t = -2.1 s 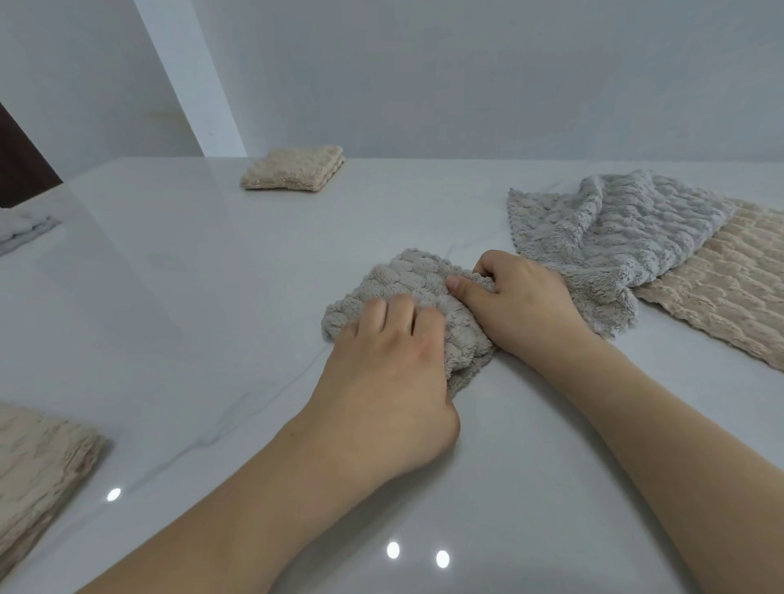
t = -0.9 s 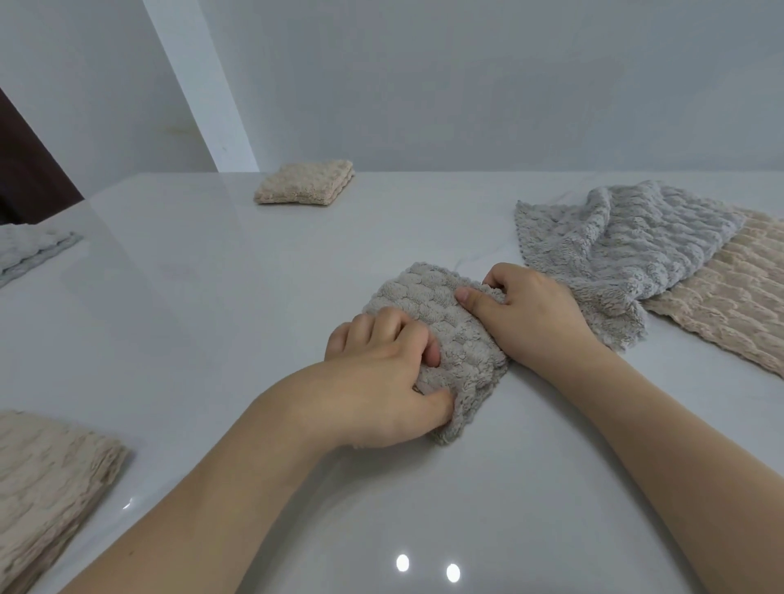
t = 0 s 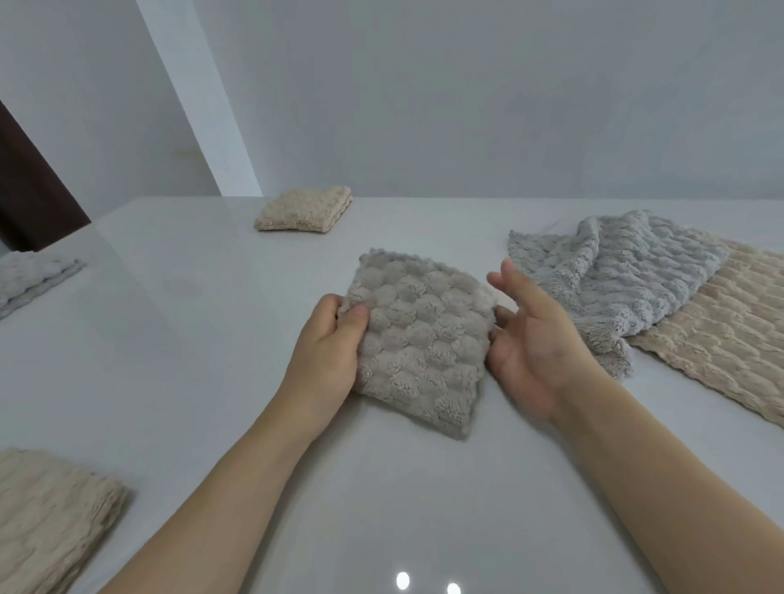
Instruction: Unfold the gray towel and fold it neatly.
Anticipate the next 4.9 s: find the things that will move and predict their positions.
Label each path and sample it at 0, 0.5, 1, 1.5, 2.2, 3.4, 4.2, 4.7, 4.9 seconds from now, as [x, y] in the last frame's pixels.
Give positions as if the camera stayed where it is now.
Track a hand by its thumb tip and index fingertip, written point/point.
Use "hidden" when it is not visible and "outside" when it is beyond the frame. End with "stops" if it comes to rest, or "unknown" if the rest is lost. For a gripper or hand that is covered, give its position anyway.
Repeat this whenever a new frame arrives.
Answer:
gray textured towel: [419, 337] [421, 340] [482, 205] [490, 211] [490, 209] hidden [489, 218] stops
gray textured towel: [612, 276] [612, 276] [612, 276] [612, 276] [612, 276] [510, 244] [303, 502] [329, 474] [336, 470]
left hand: [367, 303]/[358, 329] [360, 297]/[363, 314] [441, 185]/[438, 192] [457, 203]/[460, 197] [471, 209]/[464, 215] [414, 142]/[407, 134] [208, 587]/[209, 575] [307, 397]/[294, 350] [314, 388]/[300, 341]
right hand: [496, 265]/[469, 283] [465, 312]/[467, 300] [532, 192]/[511, 182] [527, 198]/[518, 201] [527, 211]/[521, 208] [520, 121]/[521, 120] [432, 498]/[438, 515] [435, 350]/[462, 352] [434, 358]/[469, 349]

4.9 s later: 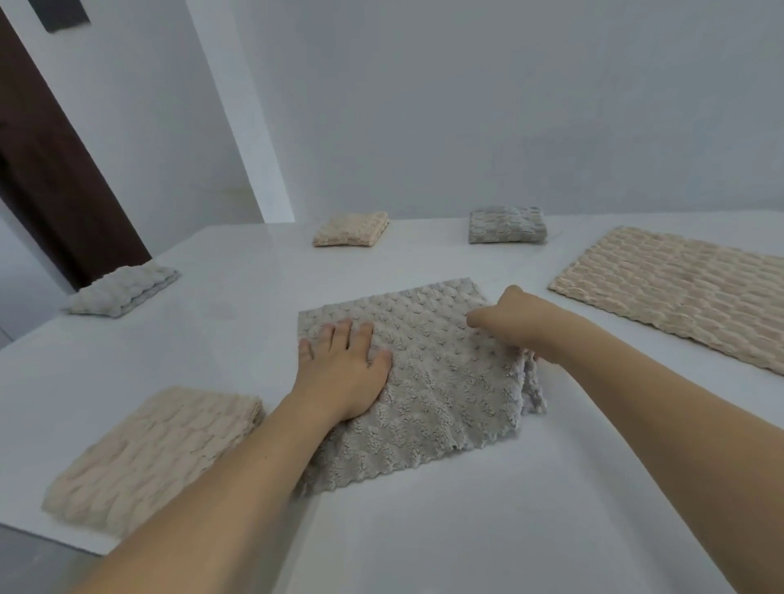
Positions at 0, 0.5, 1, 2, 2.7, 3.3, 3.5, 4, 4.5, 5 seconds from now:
gray textured towel: [416, 380] [445, 389] stops
left hand: [385, 346]/[368, 317] [411, 353]/[396, 321] [421, 318]/[411, 294] [416, 353]/[398, 321] [434, 405]/[408, 358] [395, 328]/[381, 295] [392, 277]/[383, 261] [386, 317]/[373, 295] [427, 346]/[405, 316] [375, 350]/[355, 322]
right hand: [474, 319]/[499, 316] [542, 331]/[541, 308] [440, 311]/[439, 289] [458, 339]/[456, 308] [493, 377]/[488, 336] [463, 323]/[462, 289] [440, 298]/[436, 276] [452, 307]/[448, 285] [446, 338]/[442, 308] [497, 326]/[498, 298]

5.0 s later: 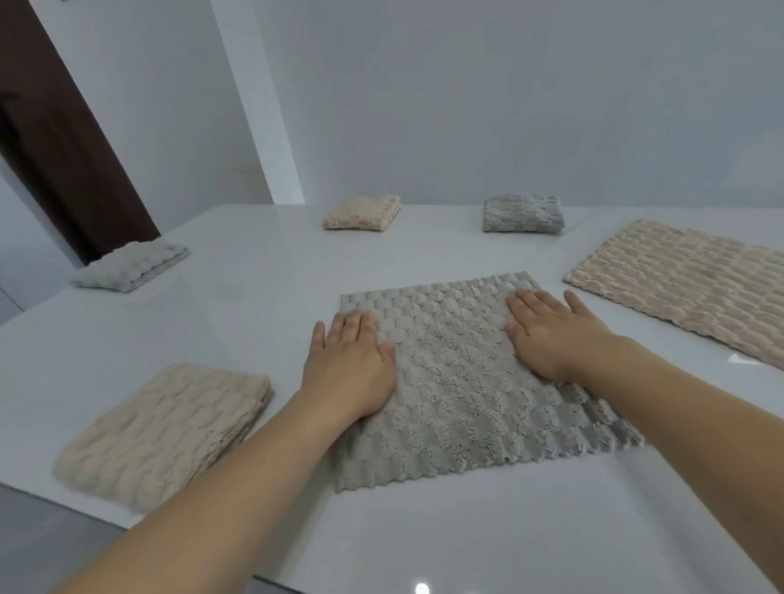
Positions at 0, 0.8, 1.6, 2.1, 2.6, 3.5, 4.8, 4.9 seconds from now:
gray textured towel: [456, 377] [456, 377] [456, 377] [456, 377] [464, 373] [448, 339] [463, 326] [462, 326]
left hand: [384, 336]/[364, 307] [413, 287]/[400, 256] [413, 309]/[391, 281] [396, 340]/[375, 308] [446, 457]/[426, 398] [357, 308]/[370, 308] [392, 287]/[386, 293] [390, 287]/[385, 297]
right hand: [509, 317]/[511, 289] [463, 298]/[464, 268] [471, 303]/[474, 271] [519, 322]/[525, 286] [526, 404]/[525, 369] [508, 280]/[542, 289] [554, 276]/[542, 268] [553, 276]/[543, 269]

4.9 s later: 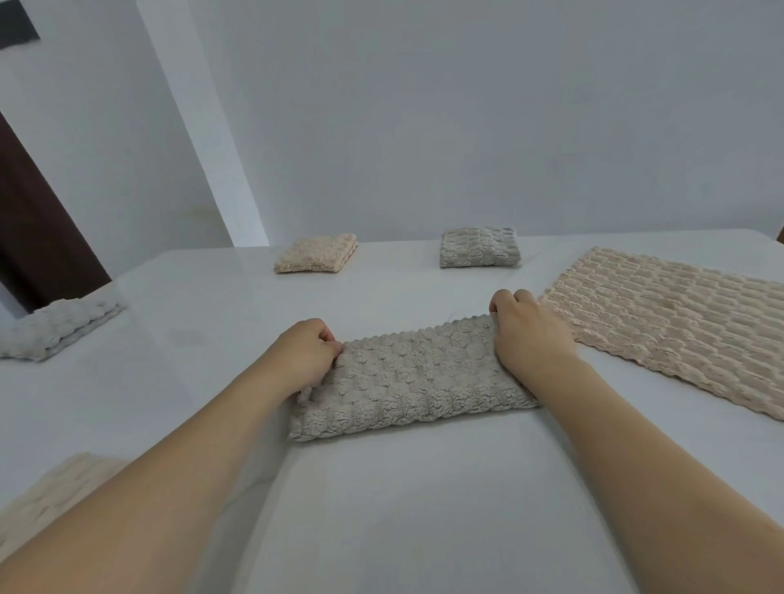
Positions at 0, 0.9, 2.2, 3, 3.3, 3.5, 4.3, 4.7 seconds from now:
gray textured towel: [419, 376] [426, 375] [426, 375] [420, 408] [435, 420] [440, 413] [445, 431] [437, 393]
left hand: [338, 338]/[333, 350] [370, 366]/[358, 336] [389, 367]/[381, 334] [391, 413]/[366, 409] [379, 413]/[373, 423] [393, 491]/[419, 440] [430, 474]/[434, 470] [429, 330]/[434, 341]
right hand: [509, 317]/[500, 308] [479, 348]/[478, 319] [448, 355]/[448, 323] [446, 350]/[452, 337] [455, 340]/[459, 333] [462, 340]/[469, 342] [455, 341]/[457, 346] [485, 290]/[471, 331]

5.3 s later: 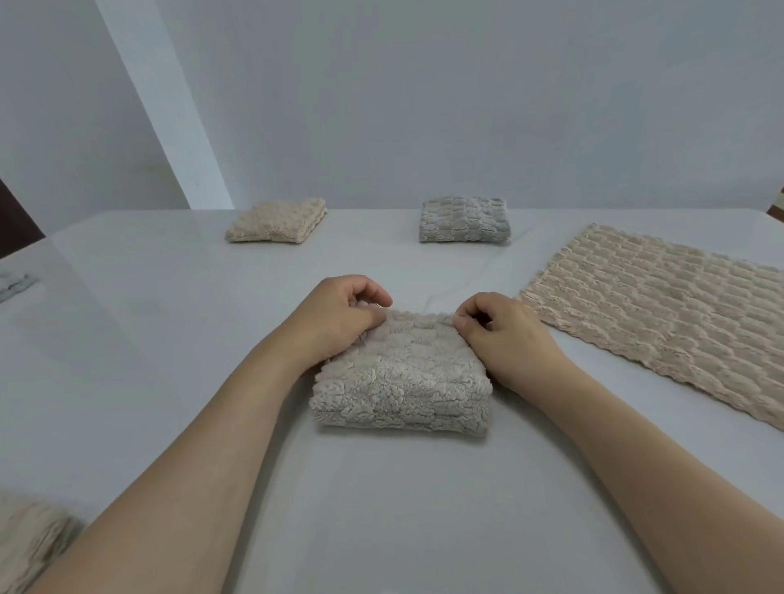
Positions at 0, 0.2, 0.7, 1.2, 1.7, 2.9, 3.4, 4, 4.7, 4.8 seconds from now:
gray textured towel: [404, 371] [405, 379] [403, 372] [409, 376] [409, 378] [407, 369] [400, 354] [396, 352] [399, 362] [399, 363]
left hand: [383, 314]/[391, 306] [392, 317]/[396, 315] [378, 313]/[367, 321] [372, 380]/[374, 373] [361, 361]/[348, 357] [312, 365]/[314, 349] [461, 407]/[428, 387] [443, 417]/[434, 402] [432, 442]/[428, 424] [446, 448]/[431, 445]
right hand: [456, 316]/[454, 326] [446, 305]/[457, 332] [432, 317]/[452, 318] [433, 317]/[450, 321] [436, 318]/[450, 327] stops

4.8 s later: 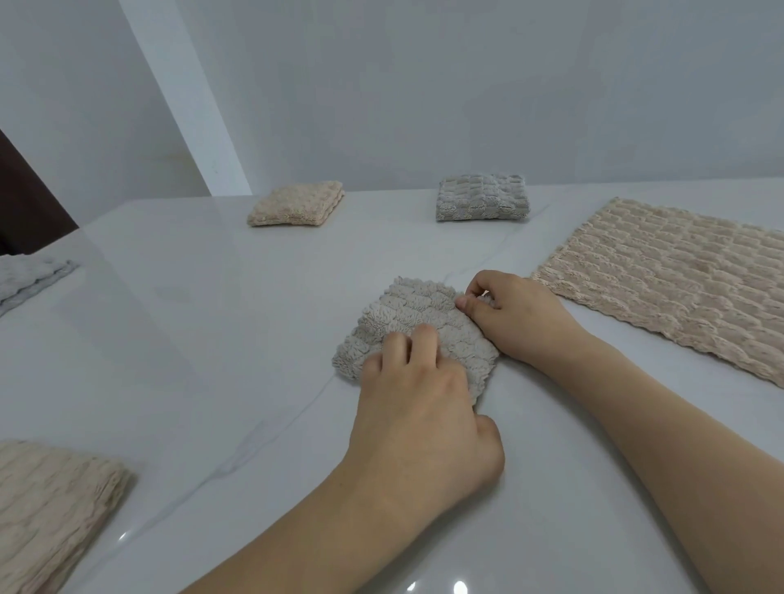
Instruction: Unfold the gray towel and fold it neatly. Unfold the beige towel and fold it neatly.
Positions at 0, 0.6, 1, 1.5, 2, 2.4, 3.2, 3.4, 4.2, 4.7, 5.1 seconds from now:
gray textured towel: [418, 337] [427, 348] [428, 345] [438, 338] [482, 445] [503, 521] [496, 552] [496, 552] [496, 552] [496, 552] hidden
beige textured towel: [679, 278] [679, 278] [679, 278] [679, 278] [679, 278] [679, 278] [679, 278] [679, 278] [698, 297] [577, 381] [520, 339]
left hand: [465, 412]/[450, 411] [452, 360]/[436, 369] [472, 394]/[440, 373] [368, 316]/[360, 336] [432, 529]/[393, 534] outside outside [480, 418]/[460, 419] [556, 284]/[528, 289] [434, 291]/[458, 276] [386, 207]/[401, 197]
right hand: [457, 293]/[467, 300] [457, 292]/[468, 300] [456, 291]/[467, 300] [463, 283]/[469, 291] [510, 410]/[528, 422] [574, 484]/[660, 526] [590, 443]/[607, 498] [600, 354]/[577, 372] [642, 290]/[633, 292] [546, 280]/[488, 249] [457, 262]/[437, 235]

